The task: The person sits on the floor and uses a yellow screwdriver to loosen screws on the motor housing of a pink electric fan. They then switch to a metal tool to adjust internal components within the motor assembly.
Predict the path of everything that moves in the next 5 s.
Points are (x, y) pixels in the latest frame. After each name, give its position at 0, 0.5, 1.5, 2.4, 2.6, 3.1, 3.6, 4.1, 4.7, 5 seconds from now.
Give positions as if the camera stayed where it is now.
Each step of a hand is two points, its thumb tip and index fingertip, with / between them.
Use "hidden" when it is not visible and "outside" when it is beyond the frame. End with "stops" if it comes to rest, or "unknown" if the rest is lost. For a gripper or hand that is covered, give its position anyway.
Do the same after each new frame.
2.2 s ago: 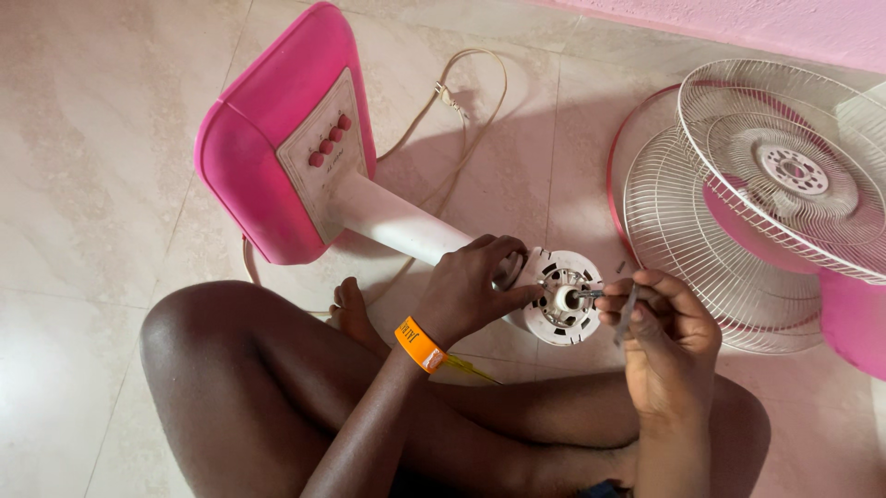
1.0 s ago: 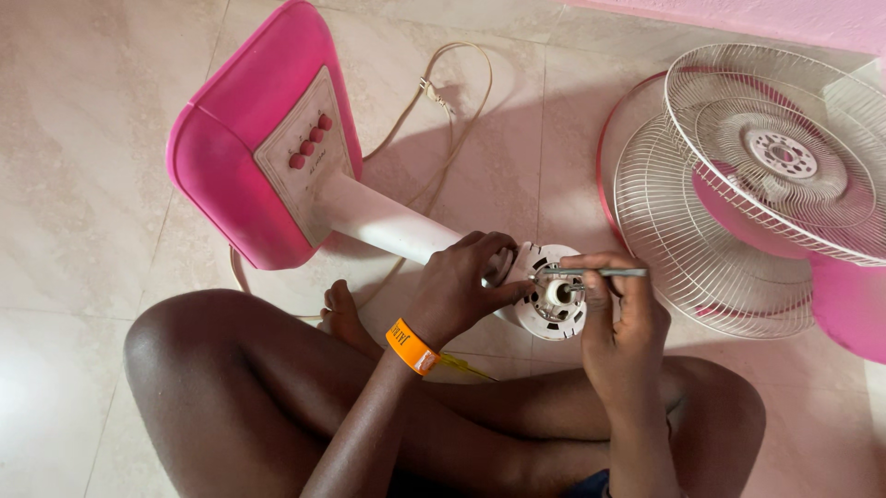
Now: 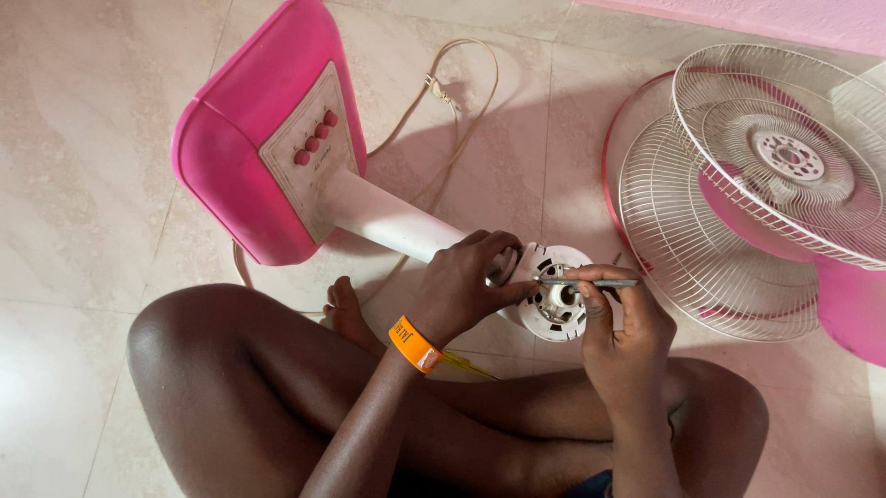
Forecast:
left hand: (536, 289)/(517, 247) (534, 288)/(515, 244) (548, 297)/(544, 266) (549, 295)/(550, 272) (550, 293)/(549, 270) (541, 286)/(551, 269) (532, 278)/(544, 263) (534, 280)/(547, 269) stops
right hand: (578, 279)/(579, 274) (564, 283)/(577, 277) (557, 273)/(585, 283) (561, 283)/(567, 257) (566, 280)/(565, 268) (565, 274)/(567, 268) (557, 273)/(567, 270) stops

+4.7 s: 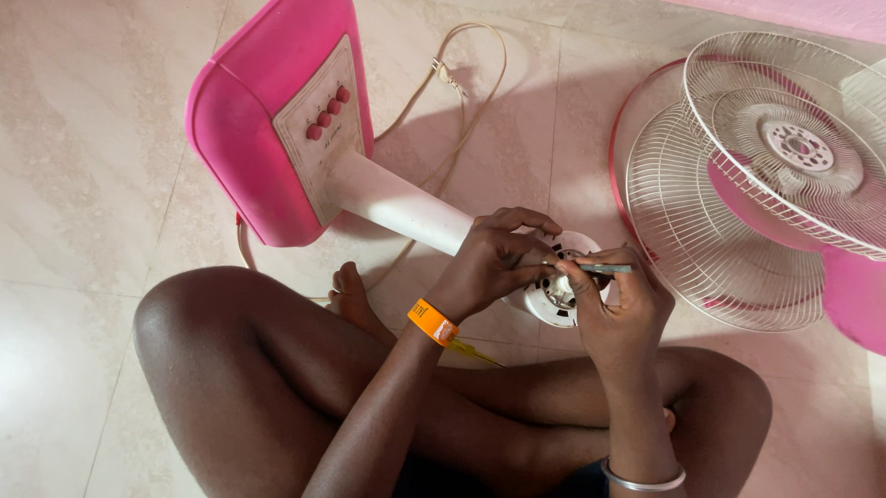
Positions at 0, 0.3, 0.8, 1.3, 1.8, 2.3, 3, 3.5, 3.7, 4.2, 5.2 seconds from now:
left hand: (552, 278)/(559, 256) (553, 278)/(560, 257) (552, 277)/(557, 257) (535, 260)/(554, 247) (540, 260)/(557, 250) (558, 278)/(564, 261) (551, 275)/(563, 258) (533, 266)/(563, 255) (533, 265)/(562, 256) (533, 267)/(562, 258) (559, 275)/(559, 262)
right hand: (559, 262)/(581, 264) (561, 261)/(580, 260) (578, 266)/(578, 254) (572, 264)/(577, 254) (566, 263)/(579, 258) (563, 262)/(582, 264) (579, 264)/(582, 247) (577, 264)/(581, 255) (578, 264)/(582, 255) (567, 264)/(588, 263) (580, 263)/(592, 235)

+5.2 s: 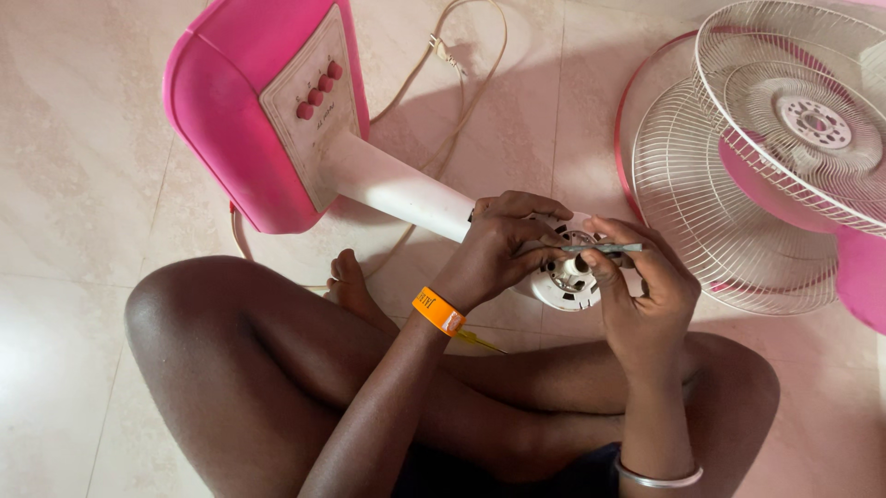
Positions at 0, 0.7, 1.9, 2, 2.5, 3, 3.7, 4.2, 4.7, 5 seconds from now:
left hand: (560, 261)/(561, 248) (560, 264)/(567, 247) (561, 255)/(568, 242) (560, 256)/(572, 242) (572, 254)/(571, 231) (562, 251)/(570, 234) (572, 256)/(570, 237) (566, 251)/(577, 236) (562, 254)/(586, 235) (574, 257)/(574, 240)
right hand: (582, 248)/(595, 219) (587, 238)/(591, 233) (598, 236)/(613, 208) (594, 236)/(602, 222) (583, 235)/(596, 230) (583, 244)/(600, 216) (587, 238)/(602, 231) (581, 243)/(599, 231) (588, 239)/(601, 231) (582, 238)/(607, 236)

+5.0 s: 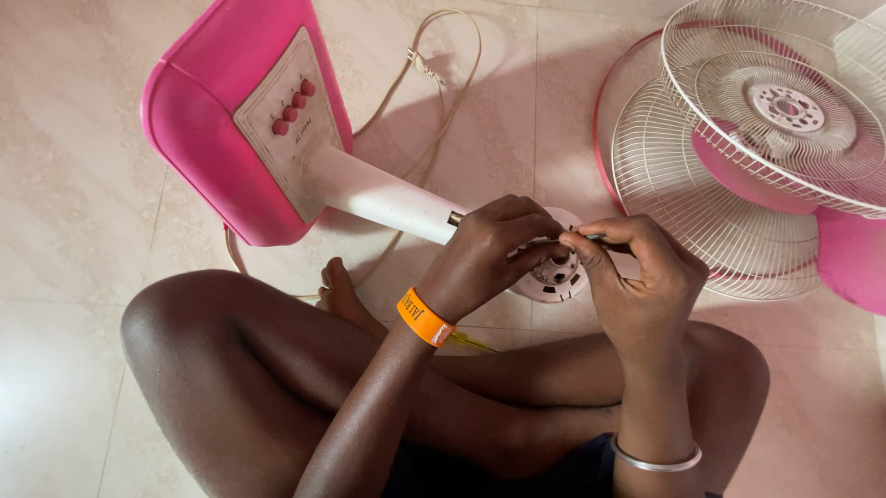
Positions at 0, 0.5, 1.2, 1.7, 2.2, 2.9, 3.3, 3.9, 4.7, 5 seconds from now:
slim grey metal tool: (574, 237) (576, 231) (579, 243) (582, 248) (598, 276) (595, 277) (593, 278) (592, 279) (583, 283) (577, 280)
left hand: (557, 252)/(556, 235) (536, 248)/(563, 226) (551, 247)/(558, 233) (529, 243)/(549, 231) (522, 235)/(540, 225) (523, 234)/(537, 225) (525, 232)/(536, 226) (524, 233)/(536, 226) (530, 234)/(537, 226) (549, 269)/(561, 255)
right hand: (563, 232)/(587, 229) (573, 232)/(584, 209) (564, 241)/(596, 241) (576, 240)/(608, 250) (609, 268)/(622, 262) (607, 271)/(618, 265) (604, 271)/(618, 265) (597, 270)/(614, 265) (586, 280)/(611, 284) (587, 278)/(607, 285)

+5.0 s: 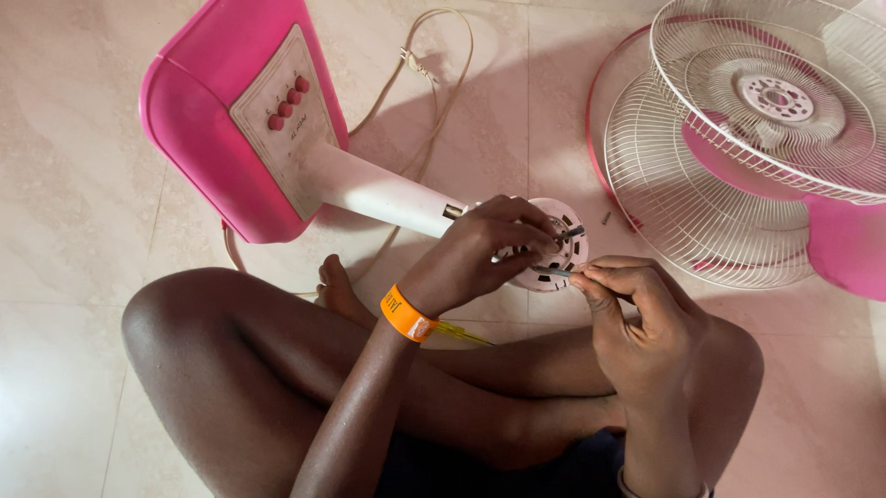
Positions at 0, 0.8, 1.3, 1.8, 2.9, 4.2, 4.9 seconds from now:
left hand: (540, 262)/(551, 248) (553, 278)/(561, 262) (548, 273)/(567, 259) (544, 273)/(566, 261) (544, 282)/(552, 263) (540, 271)/(554, 255) (514, 256)/(550, 248)
right hand: (577, 270)/(597, 277) (566, 263)/(595, 271) (577, 269)/(580, 249) (583, 271)/(584, 251) (583, 272)/(595, 263) (579, 270)/(589, 253) (584, 268)/(604, 258)

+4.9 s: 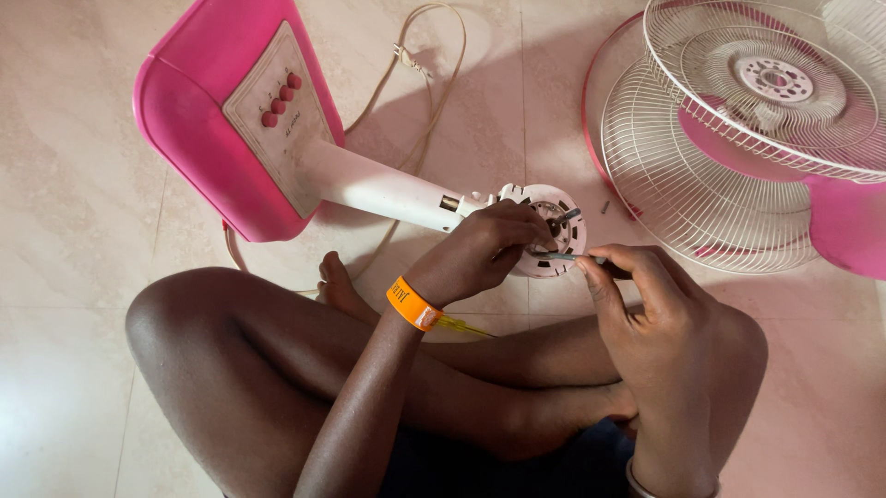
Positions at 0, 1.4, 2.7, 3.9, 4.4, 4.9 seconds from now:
slim grey metal tool: (570, 257) (654, 241) (583, 265) (632, 258) (609, 226) (648, 225)
left hand: (513, 253)/(548, 243) (502, 196)/(520, 195) (504, 195)/(522, 196) (502, 194)/(522, 195) (501, 193)/(517, 197) (502, 201)/(519, 206)
right hand: (581, 262)/(601, 251) (693, 229)/(691, 226) (577, 267)/(592, 252) (631, 230)/(633, 223) (594, 232)/(590, 230) (662, 223)/(658, 222)

